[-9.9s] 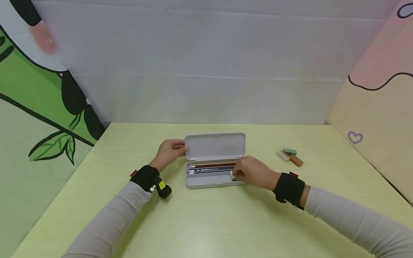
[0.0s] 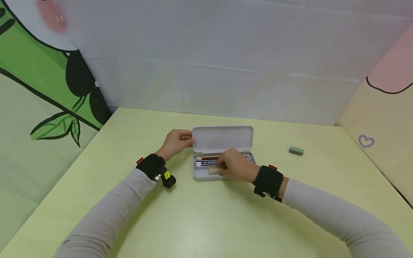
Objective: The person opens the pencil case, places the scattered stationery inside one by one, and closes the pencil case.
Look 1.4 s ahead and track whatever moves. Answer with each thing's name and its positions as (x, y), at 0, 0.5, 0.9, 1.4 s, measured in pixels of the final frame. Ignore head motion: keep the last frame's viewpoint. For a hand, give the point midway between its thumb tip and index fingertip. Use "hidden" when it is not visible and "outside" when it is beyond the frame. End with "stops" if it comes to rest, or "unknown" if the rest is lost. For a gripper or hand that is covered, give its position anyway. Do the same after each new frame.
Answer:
right hand: (212, 170) (252, 155) (289, 151) unknown

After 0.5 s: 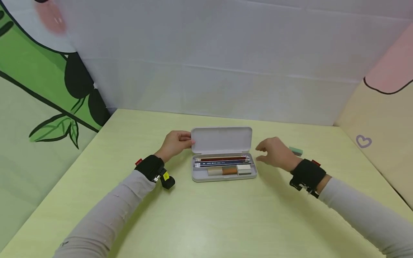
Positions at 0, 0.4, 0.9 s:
right hand: (251, 155) (288, 151) unknown

